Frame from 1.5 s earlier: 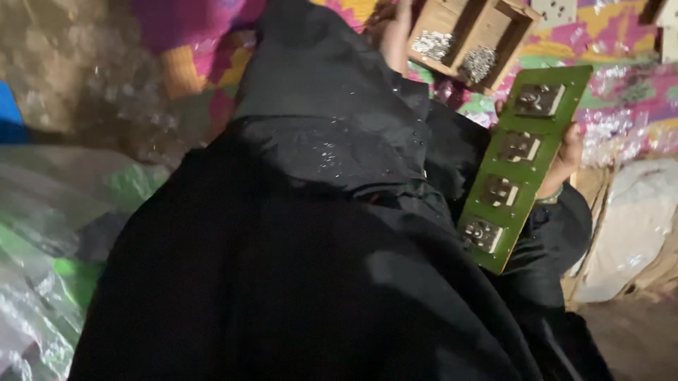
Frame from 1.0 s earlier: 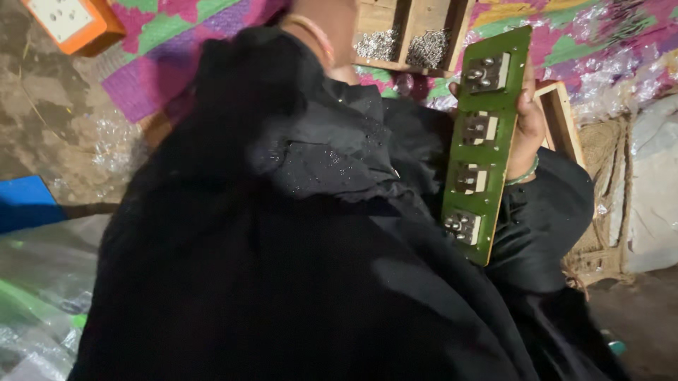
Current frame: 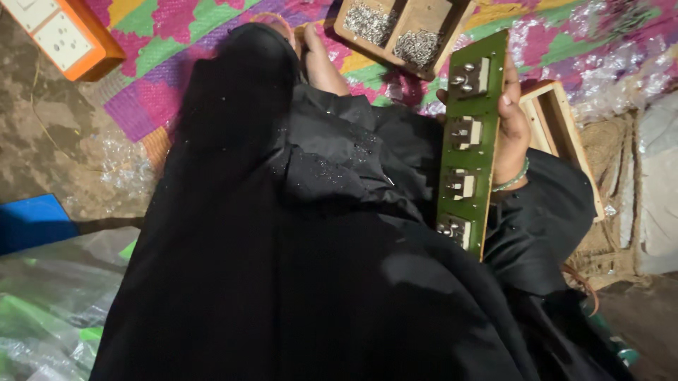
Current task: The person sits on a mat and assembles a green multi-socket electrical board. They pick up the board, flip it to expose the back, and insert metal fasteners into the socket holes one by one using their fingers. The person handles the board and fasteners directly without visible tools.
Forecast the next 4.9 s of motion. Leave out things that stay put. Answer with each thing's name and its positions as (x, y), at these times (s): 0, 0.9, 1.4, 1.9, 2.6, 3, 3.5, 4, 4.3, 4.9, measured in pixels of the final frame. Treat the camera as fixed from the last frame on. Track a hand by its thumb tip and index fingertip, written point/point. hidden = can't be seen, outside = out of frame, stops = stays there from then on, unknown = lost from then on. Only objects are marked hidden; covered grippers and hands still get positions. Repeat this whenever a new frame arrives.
green multi-socket board: (470, 151) (472, 172) (467, 176) (465, 158) (474, 164) (476, 162) (471, 159) (469, 163) (469, 163) (459, 161)
left hand: (288, 39)/(284, 37) (265, 59)/(258, 55) outside outside (408, 74)/(409, 73) (398, 51)/(397, 53) (385, 54)/(380, 50) (379, 45)/(374, 44) (393, 28)/(386, 27) (452, 93)/(448, 88)
right hand: (504, 97)/(501, 47) (504, 119)/(497, 68) (495, 118)/(488, 71) (492, 120)/(488, 70) (518, 115)/(509, 59) (534, 106)/(489, 66) (525, 101)/(494, 61) (514, 106)/(497, 57) (511, 105)/(500, 54) (481, 110)/(478, 77)

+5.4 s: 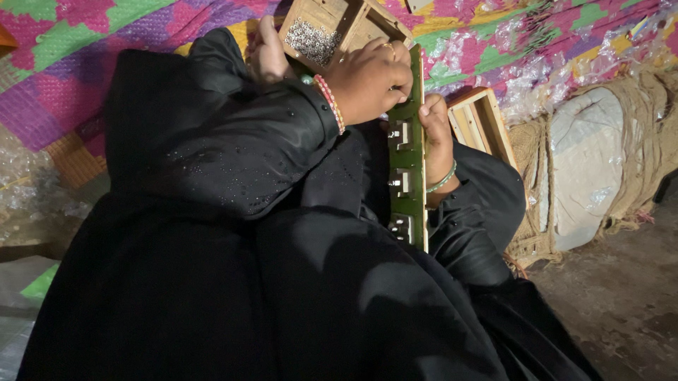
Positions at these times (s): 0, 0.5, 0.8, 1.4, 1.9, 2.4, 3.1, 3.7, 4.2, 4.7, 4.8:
left hand: (399, 99)/(395, 95) (401, 102)/(400, 98) (401, 98)/(399, 95) (402, 99)/(398, 95) (408, 99)/(406, 94) (410, 98)/(409, 93) (410, 92)/(408, 90) (410, 100)/(410, 96) (407, 91)/(405, 93) (410, 95)/(408, 90) (409, 93)/(409, 89)
right hand: (425, 108)/(418, 110) (422, 109)/(421, 98) (415, 109)/(417, 97) (406, 119)/(416, 98) (424, 118)/(428, 100) (420, 118)/(428, 101) (420, 117)/(425, 101) (420, 118)/(420, 104) (418, 118)/(419, 102) (424, 116)/(422, 99) (419, 112)/(418, 99)

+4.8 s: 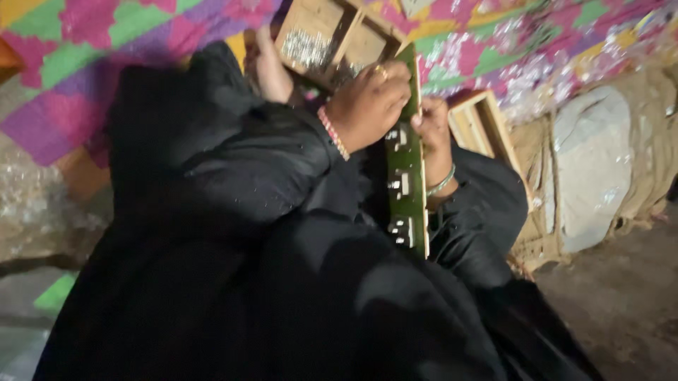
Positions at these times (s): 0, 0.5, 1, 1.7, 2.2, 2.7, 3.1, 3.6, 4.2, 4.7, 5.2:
green multi-socket board: (409, 158) (410, 155) (410, 158) (410, 157) (410, 156) (409, 157) (411, 157) (411, 155) (411, 177) (418, 163) (419, 152)
left hand: (405, 97)/(405, 92) (406, 101)/(402, 96) (407, 103)/(406, 99) (404, 105)/(405, 97) (394, 108)/(406, 103) (396, 109)/(410, 97) (397, 113)/(412, 105) (399, 49)/(417, 9) (488, 82)/(532, 46) (459, 60)/(477, 25) (371, 100)/(359, 91)
right hand: (417, 115)/(415, 101) (421, 117)/(419, 102) (421, 117)/(422, 102) (420, 118)/(422, 102) (423, 118)/(424, 102) (421, 119)/(423, 103) (424, 120)/(425, 101) (421, 119)/(425, 102) (417, 128)/(427, 86) (422, 121)/(425, 102) (441, 119)/(433, 100)

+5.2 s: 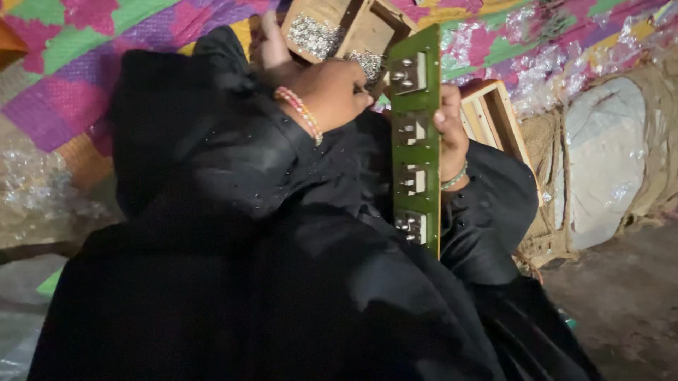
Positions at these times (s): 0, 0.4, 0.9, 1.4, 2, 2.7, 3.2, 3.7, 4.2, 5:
left hand: (370, 94)/(358, 85) (369, 85)/(357, 83) (398, 56)/(394, 75) (393, 51)/(388, 73) (389, 52)/(384, 68) (337, 44)/(336, 44) (345, 38)/(342, 35) (394, 88)/(389, 87) (400, 92)/(396, 83) (401, 100)/(405, 86)
right hand: (439, 113)/(431, 94) (441, 121)/(430, 93) (423, 120)/(417, 97) (426, 120)/(393, 106) (425, 125)/(389, 119) (429, 119)/(393, 110) (450, 111)/(405, 92) (462, 109)/(409, 96) (463, 114)/(409, 102) (467, 113)/(423, 98)

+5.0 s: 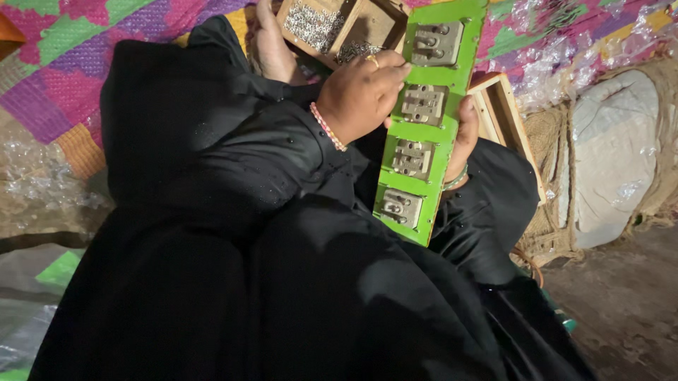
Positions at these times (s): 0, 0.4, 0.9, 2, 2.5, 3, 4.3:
left hand: (401, 85)/(407, 71) (400, 75)/(401, 69) (400, 70)/(396, 70) (396, 69)/(391, 71) (396, 66)/(387, 69) (401, 71)/(393, 71) (394, 70)/(393, 62)
right hand: (472, 99)/(425, 82) (469, 101)/(415, 80) (465, 103)/(409, 82) (458, 104)/(405, 80) (458, 106)/(406, 87) (463, 106)/(411, 89) (463, 107)/(412, 83)

